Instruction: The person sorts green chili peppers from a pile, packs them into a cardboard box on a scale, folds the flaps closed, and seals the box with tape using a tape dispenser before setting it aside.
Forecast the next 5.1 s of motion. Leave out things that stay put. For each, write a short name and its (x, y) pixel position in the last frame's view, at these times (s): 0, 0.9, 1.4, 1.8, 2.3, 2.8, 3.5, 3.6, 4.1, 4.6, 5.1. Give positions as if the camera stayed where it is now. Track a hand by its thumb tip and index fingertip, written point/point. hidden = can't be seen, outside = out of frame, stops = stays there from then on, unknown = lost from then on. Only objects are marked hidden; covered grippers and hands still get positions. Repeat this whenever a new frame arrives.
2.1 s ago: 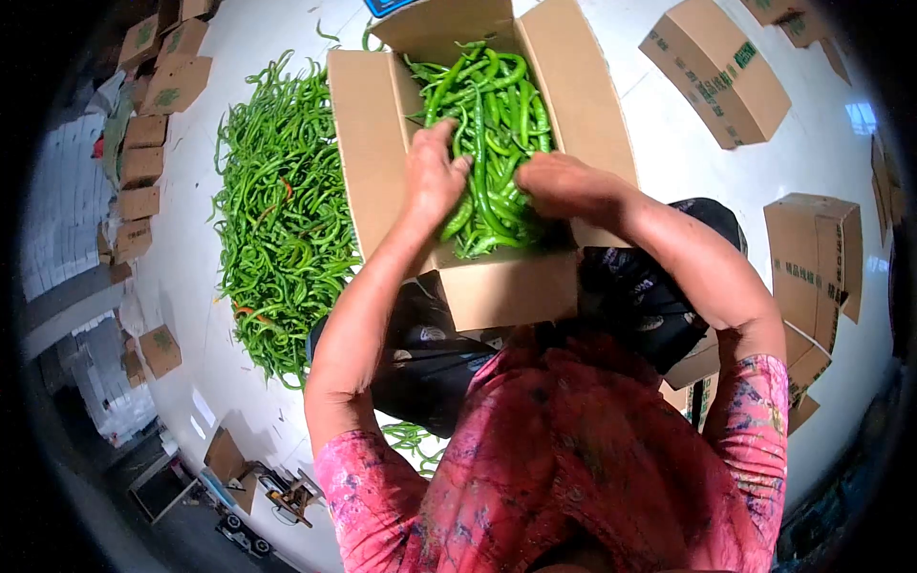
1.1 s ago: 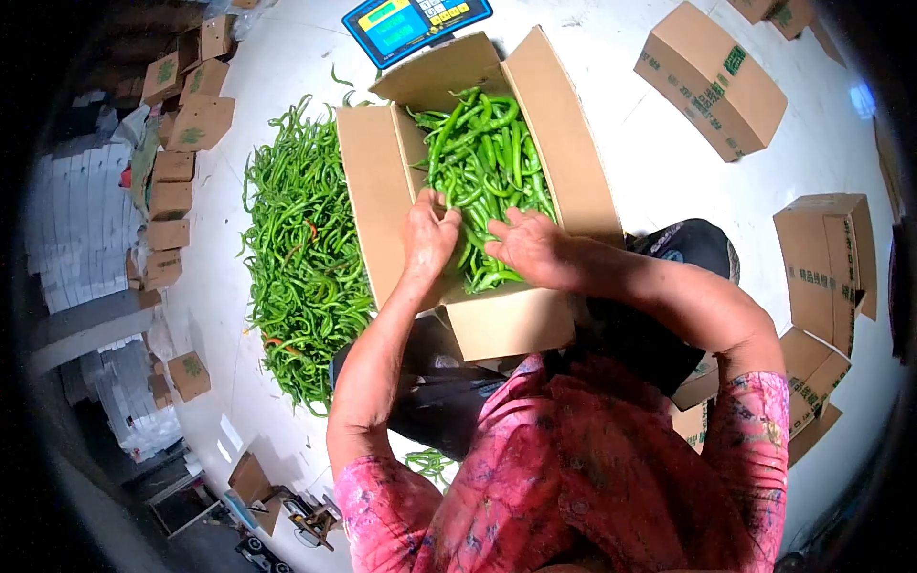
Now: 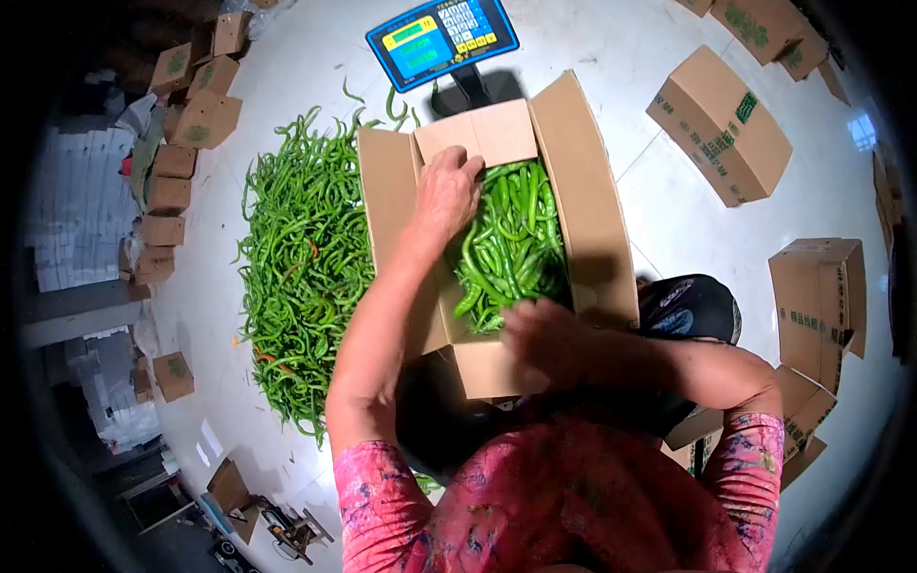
cardboard box of green chilies: (499, 236) (496, 228) (497, 224) (500, 221) (484, 228) (480, 233) (497, 224) (497, 224) (504, 227) (495, 231) (487, 239)
batch of large green chilies: (509, 241) (509, 241) (509, 221) (512, 213) (500, 223) (500, 223) hidden hidden hidden hidden hidden
left hand: (473, 178)/(476, 158) (484, 208)/(479, 176) (510, 213)/(489, 176) (511, 203)/(479, 171) (493, 206)/(482, 175) (377, 175)/(345, 155) (470, 187)/(455, 153) (474, 186)/(456, 151) (476, 166)/(447, 131) (487, 165)/(455, 123) (491, 162)/(458, 116)
right hand: (544, 373)/(524, 342) (527, 286)/(528, 257) (527, 295)/(524, 261) (528, 289)/(527, 262) (534, 295)/(536, 256) (503, 281)/(505, 216) (501, 231)/(491, 205) (506, 221)/(498, 189) (501, 205)/(494, 135) (496, 192)/(493, 112) (497, 189)/(490, 107)

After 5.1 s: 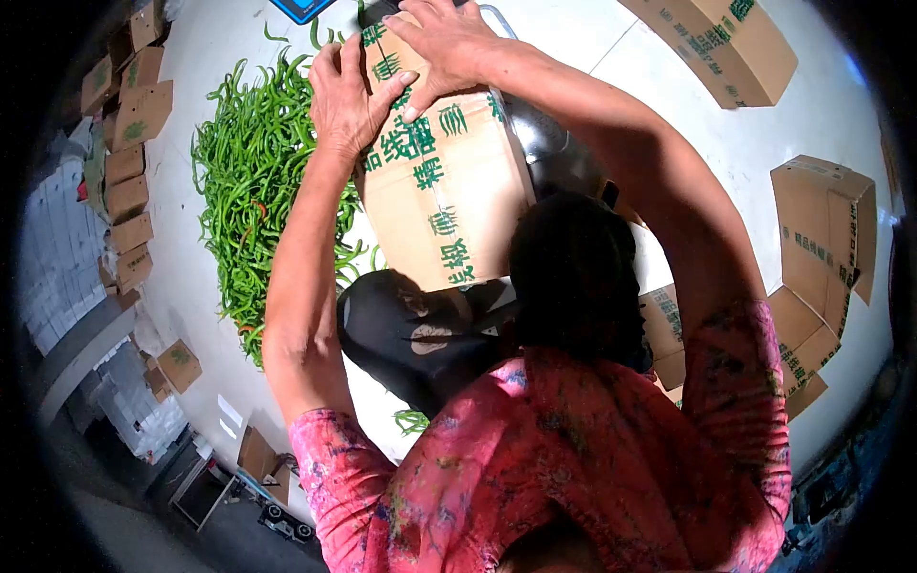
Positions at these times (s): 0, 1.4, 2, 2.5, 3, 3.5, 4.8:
cardboard box of green chilies: (433, 160) (430, 139) (435, 138) (435, 138) (435, 138) (435, 138) (372, 127)
yellow tape dispenser: hidden (670, 125) (481, 131) (373, 163) (366, 157) (375, 155) (365, 157)
left hand: (409, 76)/(357, 33) (433, 71)/(402, 30) (363, 129)/(378, 136) (276, 199)/(288, 204) (320, 181)/(329, 184) (392, 159)/(393, 162) (380, 62)/(343, 24)
right hand: (420, 108)/(394, 12) (653, 176)/(684, 100) (512, 179)/(488, 79) (417, 176)/(369, 125) (396, 169)/(358, 122) (403, 167)/(361, 122) (422, 169)/(361, 118)

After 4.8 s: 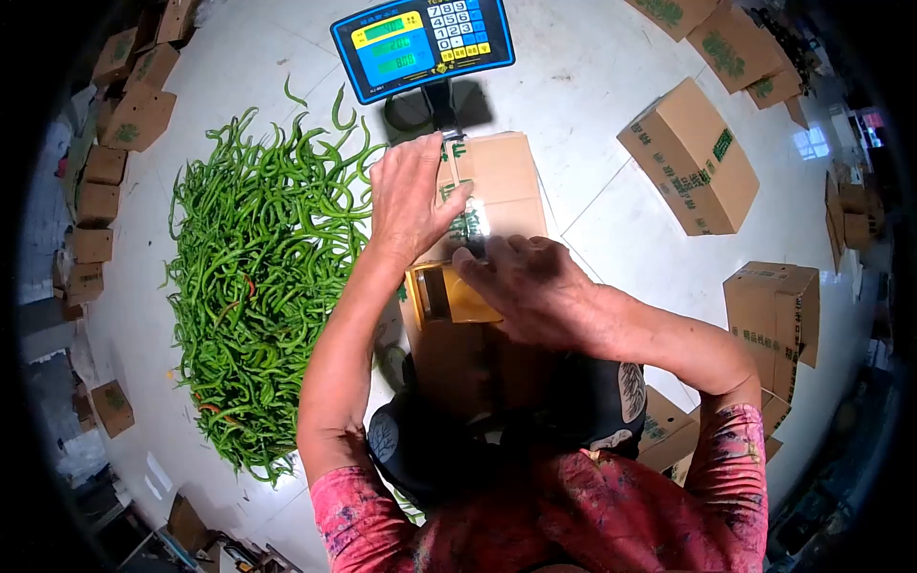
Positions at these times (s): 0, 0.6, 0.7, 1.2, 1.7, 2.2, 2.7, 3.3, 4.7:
cardboard box of green chilies: (473, 265) (479, 280) (482, 280) (472, 283) (465, 278) (464, 271) (469, 272) (460, 275) (513, 251)
yellow tape dispenser: (456, 291) (469, 294) (466, 293) (473, 297) (481, 296) (485, 292) (605, 266) (610, 266) (683, 241)
left hand: (464, 189)/(440, 135) (484, 193)/(460, 139) (490, 190)/(464, 140) (486, 190)/(463, 141) (480, 184)/(463, 140) (482, 185)/(462, 142) (483, 182)/(462, 140) (483, 183)/(464, 139) (424, 284)/(394, 264)
right hand: (504, 311)/(466, 253) (507, 297)/(484, 265) (499, 300)/(477, 260) (503, 287)/(490, 273) (500, 289)/(492, 271) (521, 298)/(500, 257) (630, 276)/(620, 239) (610, 277)/(606, 257) (690, 271)/(684, 219)

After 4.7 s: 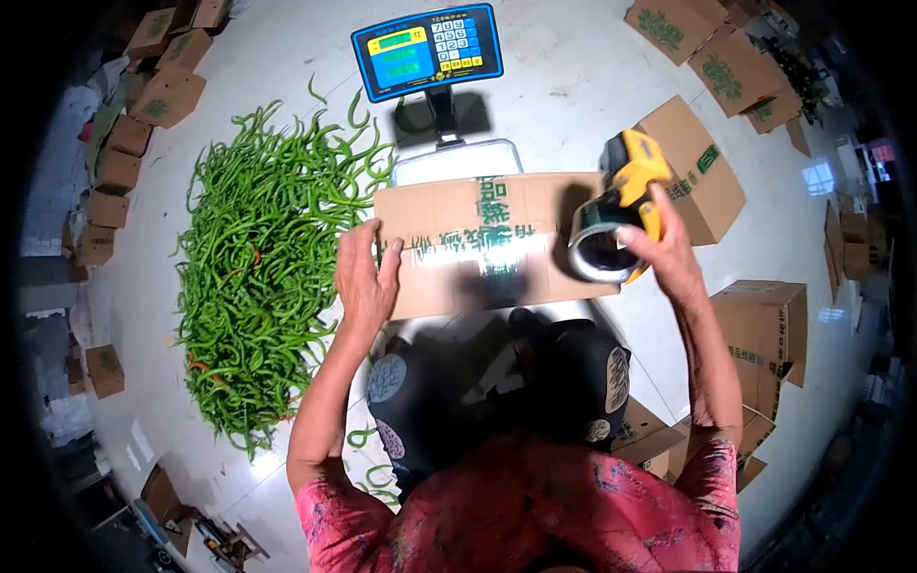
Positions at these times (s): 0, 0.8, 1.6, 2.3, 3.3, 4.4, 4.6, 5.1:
cardboard box of green chilies: (494, 244) (513, 242) (513, 242) (513, 242) (485, 244) (513, 242) (499, 244) (485, 253)
yellow tape dispenser: (619, 208) (508, 248) (510, 235) (533, 236) (488, 248) (635, 241) (616, 260) (561, 292)
left hand: (398, 240)/(377, 222) (343, 246)/(354, 257) (335, 267)/(343, 274) (401, 262)/(395, 258) (402, 206)/(371, 178) (407, 202)/(385, 178) (392, 198)/(374, 174) (372, 191)/(350, 172)
right hand: (622, 230)/(624, 192) (469, 276)/(474, 227) (449, 272)/(442, 219) (460, 260)/(443, 217) (462, 261)/(457, 221) (655, 247)/(662, 221) (636, 263)/(644, 240) (592, 303)/(599, 265)

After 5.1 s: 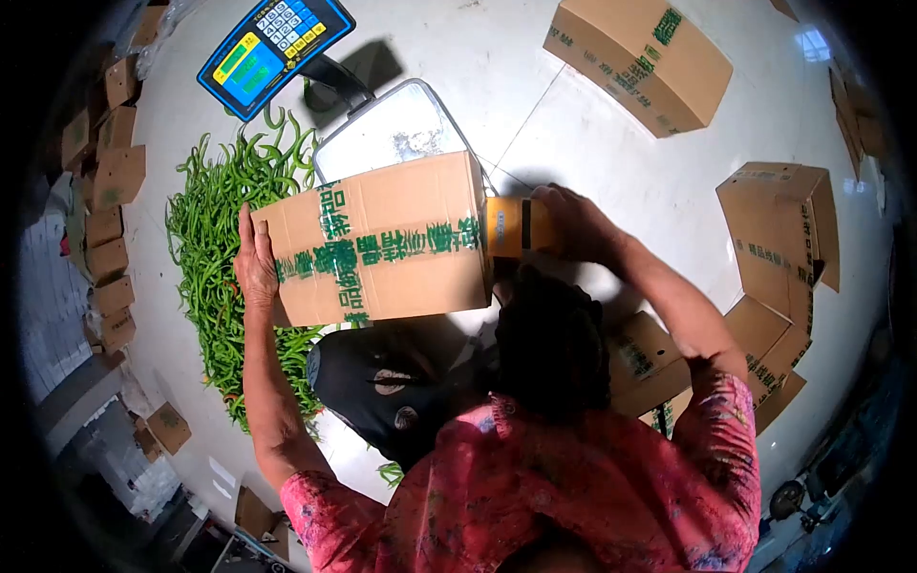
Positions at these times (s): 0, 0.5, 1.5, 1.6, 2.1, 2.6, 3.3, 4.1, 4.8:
cardboard box of green chilies: (372, 244) (375, 241) (355, 255) (352, 255) (367, 243) (391, 246) (674, 48) (726, 33) hidden
yellow tape dispenser: (523, 226) (554, 224) (633, 244) (633, 244) (633, 244) (633, 244) (633, 244) (633, 244) hidden
empty open cardboard box: (778, 233) (778, 233) (778, 233) (778, 233) (778, 233) (778, 233) (778, 233) (801, 249) (564, 213)
left hand: (261, 220)/(244, 206) (262, 221)/(245, 206) (517, 200)/(494, 142) (504, 198)/(488, 148) (236, 235)/(263, 222) (259, 260)/(287, 246) outside (572, 111)/(585, 71) (387, 425)/(384, 392)
right hand: (540, 245)/(535, 199) (575, 234)/(573, 212) (468, 200)/(457, 172) (463, 192)/(448, 175) (482, 159)/(465, 177) (491, 179)/(467, 189) (741, 129)/(706, 119) (773, 280)/(778, 270) (697, 328)/(673, 281)

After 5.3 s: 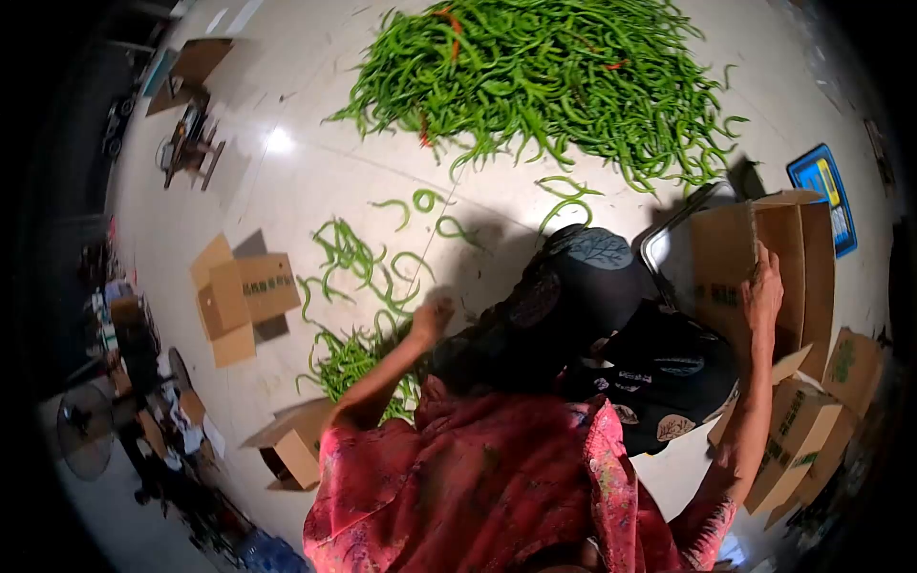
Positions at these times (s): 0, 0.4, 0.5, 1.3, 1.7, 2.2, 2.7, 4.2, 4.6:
empty open cardboard box: (759, 279) (761, 276) (762, 278) (777, 282) (778, 295) (769, 317) (742, 334) (738, 276) (742, 287)
handful of curly green chilies: hidden (396, 288) (396, 288) (377, 278) (339, 232) (561, 133) hidden hidden hidden
left hand: (452, 308)/(449, 304) (446, 299)/(440, 281) (451, 260)/(444, 234) (397, 292)/(378, 282) (350, 240)/(338, 247) (569, 168)/(578, 154) (731, 165)/(743, 165) (606, 73)/(610, 55) (572, 86)/(582, 60)
right hand: (753, 277)/(758, 240) (748, 269)/(762, 251) (757, 279)/(773, 263) (745, 303)/(747, 308) (747, 291)/(757, 285) (736, 274)/(755, 274) (749, 275)/(764, 269) (770, 285)/(785, 264) (785, 384)/(809, 370)

